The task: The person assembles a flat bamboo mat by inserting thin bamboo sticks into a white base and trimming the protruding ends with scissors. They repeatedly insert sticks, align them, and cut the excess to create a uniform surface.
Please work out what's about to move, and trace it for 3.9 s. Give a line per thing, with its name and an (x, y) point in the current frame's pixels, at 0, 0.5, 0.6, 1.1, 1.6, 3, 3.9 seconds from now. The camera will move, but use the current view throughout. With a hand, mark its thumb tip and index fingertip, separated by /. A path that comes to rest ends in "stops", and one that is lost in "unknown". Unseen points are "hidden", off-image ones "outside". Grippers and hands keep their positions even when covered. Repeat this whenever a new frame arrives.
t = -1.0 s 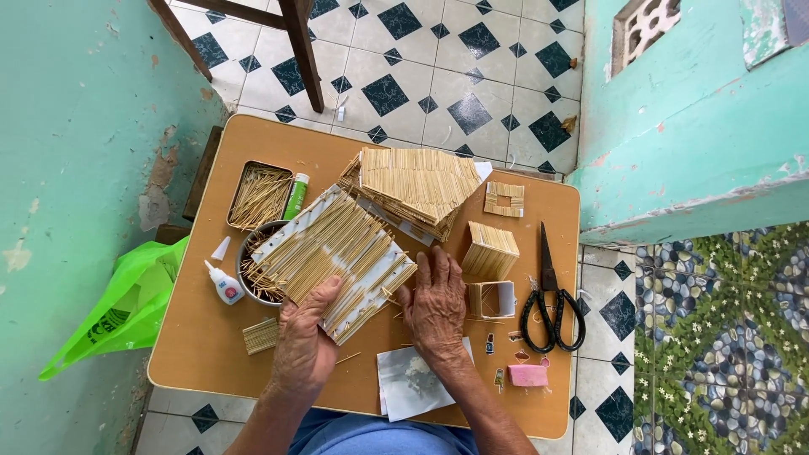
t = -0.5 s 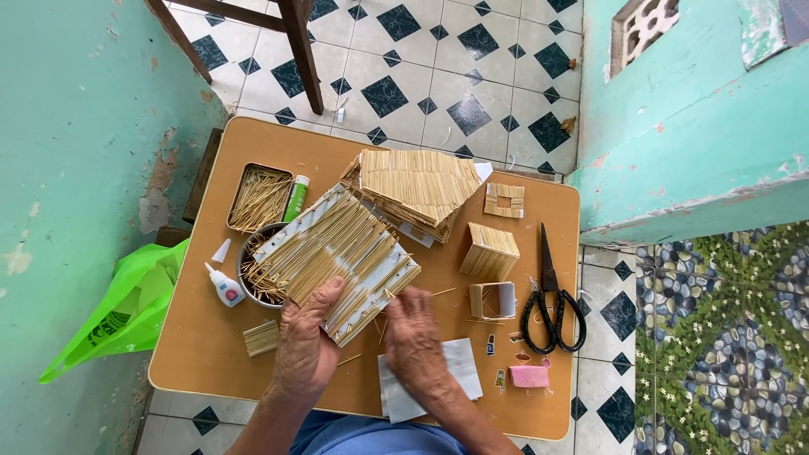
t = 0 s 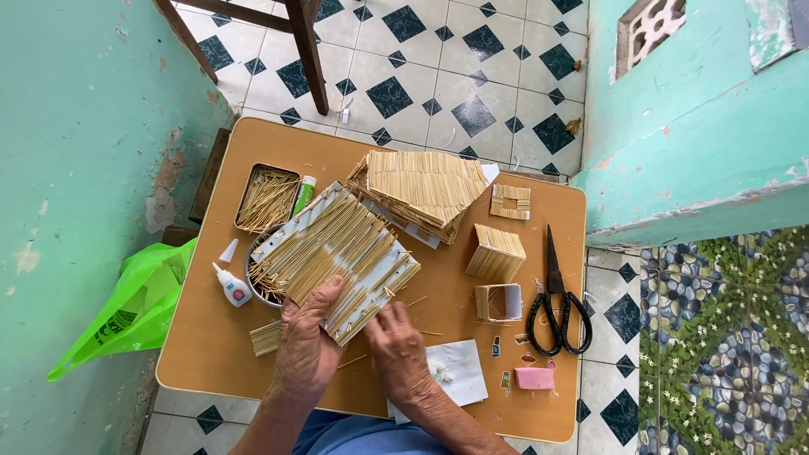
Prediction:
flat bamboo stick mat on white base: (336, 262) (341, 263) (340, 264) (342, 263) (349, 265) stops
small bamboo-covered box: (496, 254) (496, 254) (496, 254) (496, 254) (496, 254) (496, 254) (532, 229)
right hand: (377, 329)/(372, 321) (371, 331)/(373, 324) (389, 309)/(397, 300) (522, 302)/(538, 280) (516, 306)/(519, 295) (500, 264)/(536, 237) (508, 235)/(570, 212)

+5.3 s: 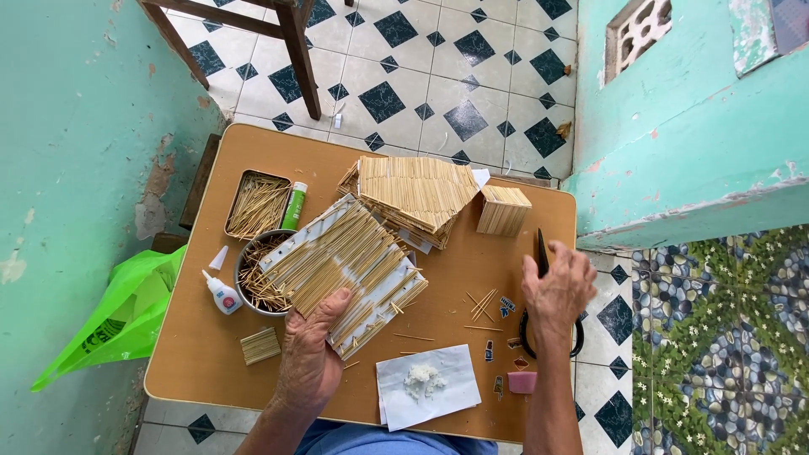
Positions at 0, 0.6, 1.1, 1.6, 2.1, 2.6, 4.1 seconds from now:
flat bamboo stick mat on white base: (343, 274) (347, 277) (363, 281) (360, 286) (345, 274) (334, 270) (335, 268)
black scissors: (547, 297) (558, 300) (537, 304) (526, 289) (529, 295) stops
small bunch of loose bamboo sticks: (482, 305) (482, 305) (482, 305) (482, 305) (473, 311) (463, 308) hidden
left hand: (344, 296)/(328, 264) (347, 301)/(341, 282) (361, 308)/(351, 281) (358, 310)/(349, 279) (347, 317)/(347, 295) (352, 338)/(338, 292) (344, 320)/(346, 293)
right hand: (528, 260)/(553, 247) (554, 289)/(563, 273) (528, 295)/(528, 274) (513, 309)/(501, 278) (487, 312)/(485, 311) (477, 310)/(477, 314) (388, 318)/(392, 315)

